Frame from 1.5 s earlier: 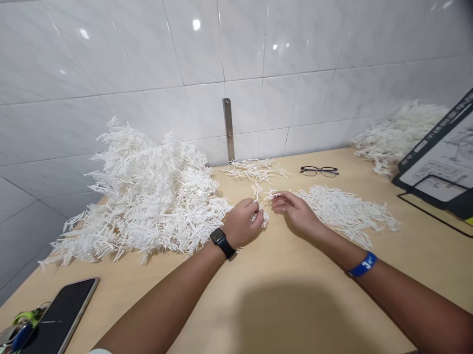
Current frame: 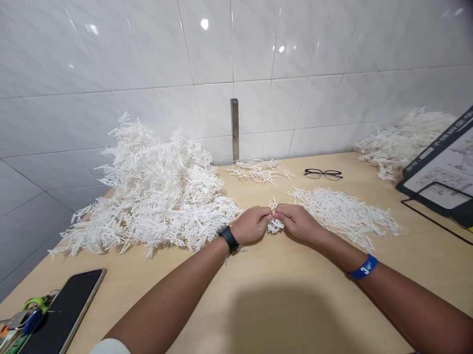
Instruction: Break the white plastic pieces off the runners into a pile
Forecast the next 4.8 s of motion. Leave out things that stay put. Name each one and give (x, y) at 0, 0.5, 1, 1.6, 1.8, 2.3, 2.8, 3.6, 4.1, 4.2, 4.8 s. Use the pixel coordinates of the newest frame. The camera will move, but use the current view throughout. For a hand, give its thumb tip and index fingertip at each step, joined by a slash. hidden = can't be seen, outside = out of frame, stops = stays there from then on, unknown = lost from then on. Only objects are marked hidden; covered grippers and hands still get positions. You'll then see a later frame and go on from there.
white plastic runner with attached pieces: (274, 224) (273, 221) (272, 227) (277, 237) (276, 237) (274, 230) (275, 230) (279, 225) (276, 230) (277, 224) (277, 225)
left hand: (272, 216)/(267, 225) (269, 216)/(266, 223) (271, 219)/(270, 227) (274, 231)/(272, 238) (272, 229)/(273, 235) (272, 221)/(272, 228) (280, 227)/(270, 232) (279, 224)/(273, 232) (276, 229)/(273, 236) (275, 222)/(273, 229) (275, 222)/(272, 229)
right hand: (273, 214)/(278, 225) (295, 193)/(307, 206) (274, 223)/(276, 230) (280, 220)/(290, 229) (284, 209)/(297, 220) (278, 221)/(280, 228) (276, 224)/(280, 232) (276, 217)/(286, 226) (292, 197)/(304, 208) (290, 201)/(305, 211) (272, 220)/(280, 230)

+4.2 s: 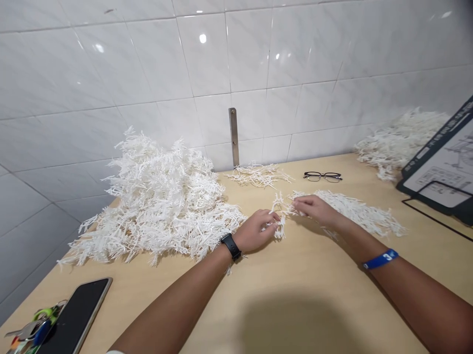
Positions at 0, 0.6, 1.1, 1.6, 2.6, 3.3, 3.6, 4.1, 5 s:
white plastic runner with attached pieces: (279, 228) (279, 229) (278, 231) (262, 210) (268, 215) (279, 209) (282, 207) (283, 210) (279, 214)
left hand: (277, 226)/(275, 234) (277, 226)/(274, 233) (280, 231)/(279, 238) (260, 207)/(262, 210) (269, 216)/(269, 207) (263, 218)/(267, 206) (259, 216)/(265, 201) (268, 219)/(274, 205) (270, 220)/(274, 216)
right hand: (291, 205)/(306, 214) (274, 225)/(282, 234) (284, 217)/(290, 228) (283, 215)/(278, 218) (273, 217)/(268, 217) (287, 201)/(291, 207) (293, 198)/(294, 202) (287, 201)/(283, 204) (273, 221)/(271, 216)

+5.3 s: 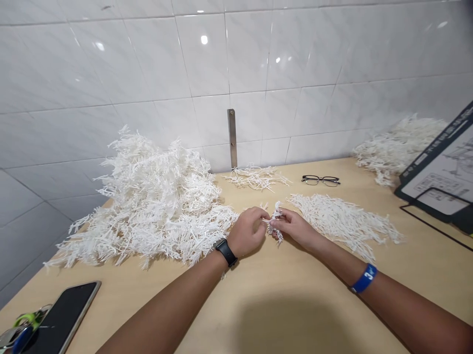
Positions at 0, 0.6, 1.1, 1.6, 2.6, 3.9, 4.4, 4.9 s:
white plastic runner with attached pieces: (275, 223) (271, 226) (268, 228) (265, 234) (267, 240) (270, 241) (268, 236) (266, 236)
left hand: (264, 223)/(270, 220) (273, 225)/(271, 225) (269, 222)/(272, 221) (273, 227)/(271, 235) (270, 237)/(274, 241) (274, 240)/(271, 246) (281, 240)/(279, 240) (278, 236)/(272, 236)
right hand: (269, 223)/(271, 222) (266, 227)/(273, 235) (273, 218)/(274, 219) (272, 224)/(281, 234) (275, 227)/(286, 237) (274, 231)/(287, 242) (275, 222)/(276, 228) (283, 210)/(289, 217)

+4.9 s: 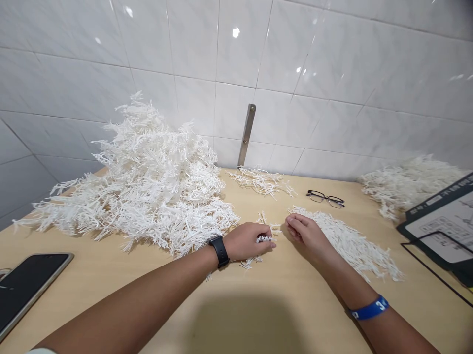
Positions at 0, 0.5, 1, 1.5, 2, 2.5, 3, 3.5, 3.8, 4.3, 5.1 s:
white plastic runner with attached pieces: (262, 243) (259, 242) (264, 248) (270, 254) (267, 249) (262, 246) (264, 248) (263, 244) (264, 238) (267, 239) (268, 250)
left hand: (276, 246)/(269, 244) (270, 245)/(266, 244) (278, 258)/(272, 258) (281, 259)/(273, 265) (282, 250)/(269, 257) (277, 259)/(266, 257) (279, 250)/(269, 256) (272, 243)/(266, 250) (271, 238)/(277, 238) (275, 242)/(267, 246) (280, 254)/(270, 261)
right hand: (285, 220)/(290, 229) (267, 239)/(277, 248) (268, 247)/(275, 263) (275, 253)/(283, 268) (277, 242)/(290, 256) (266, 244)/(274, 263) (272, 244)/(283, 257) (271, 241)/(277, 254) (277, 227)/(287, 241) (284, 223)/(286, 232) (271, 245)/(275, 260)

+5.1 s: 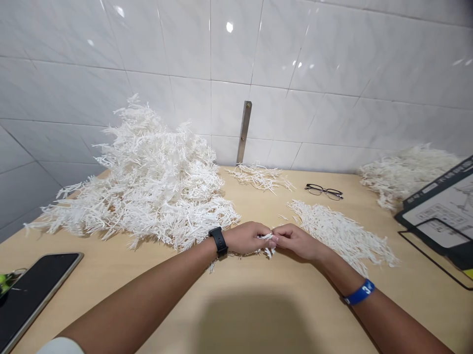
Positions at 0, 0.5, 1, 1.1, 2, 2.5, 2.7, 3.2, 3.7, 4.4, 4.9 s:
white plastic runner with attached pieces: (268, 243) (268, 236) (266, 242) (266, 245) (270, 253) (270, 244) (268, 244) (265, 249) (262, 242) (266, 248) (261, 250)
left hand: (279, 246)/(270, 253) (277, 234)/(266, 243) (276, 245)/(270, 247) (277, 250)/(271, 252) (265, 258)/(262, 260) (271, 249)/(259, 250) (279, 245)/(262, 249) (281, 256)/(272, 257) (276, 243)/(260, 249) (270, 252)/(263, 257) (270, 249)/(261, 255)
right hand: (270, 238)/(275, 252) (284, 215)/(301, 227) (268, 233)/(275, 247) (267, 237)/(273, 252) (272, 251)/(289, 259) (302, 208)/(317, 222) (288, 211)/(306, 225) (267, 239)/(278, 255) (289, 215)/(306, 228) (270, 237)/(285, 247) (304, 209)/(315, 218)

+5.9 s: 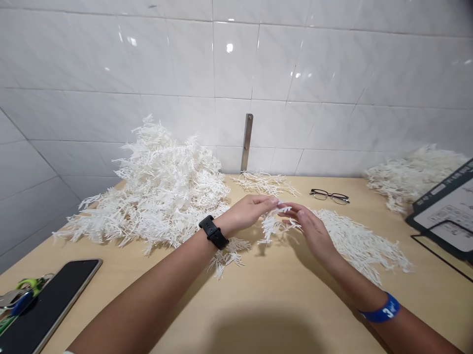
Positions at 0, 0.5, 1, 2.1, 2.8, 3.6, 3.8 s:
white plastic runner with attached pieces: (275, 223) (254, 230) (240, 230) (235, 231) (253, 219) (273, 227) (273, 227)
left hand: (282, 200)/(288, 207) (255, 215)/(261, 200) (244, 231)/(239, 230) (233, 229)/(240, 215) (240, 232)/(243, 209) (245, 238)/(253, 231) (243, 233)/(250, 226)
right hand: (295, 212)/(283, 205) (248, 215)/(249, 223) (239, 219)/(237, 223) (237, 247)/(242, 256) (239, 232)/(238, 245) (235, 246)/(235, 261) (239, 240)/(238, 251)

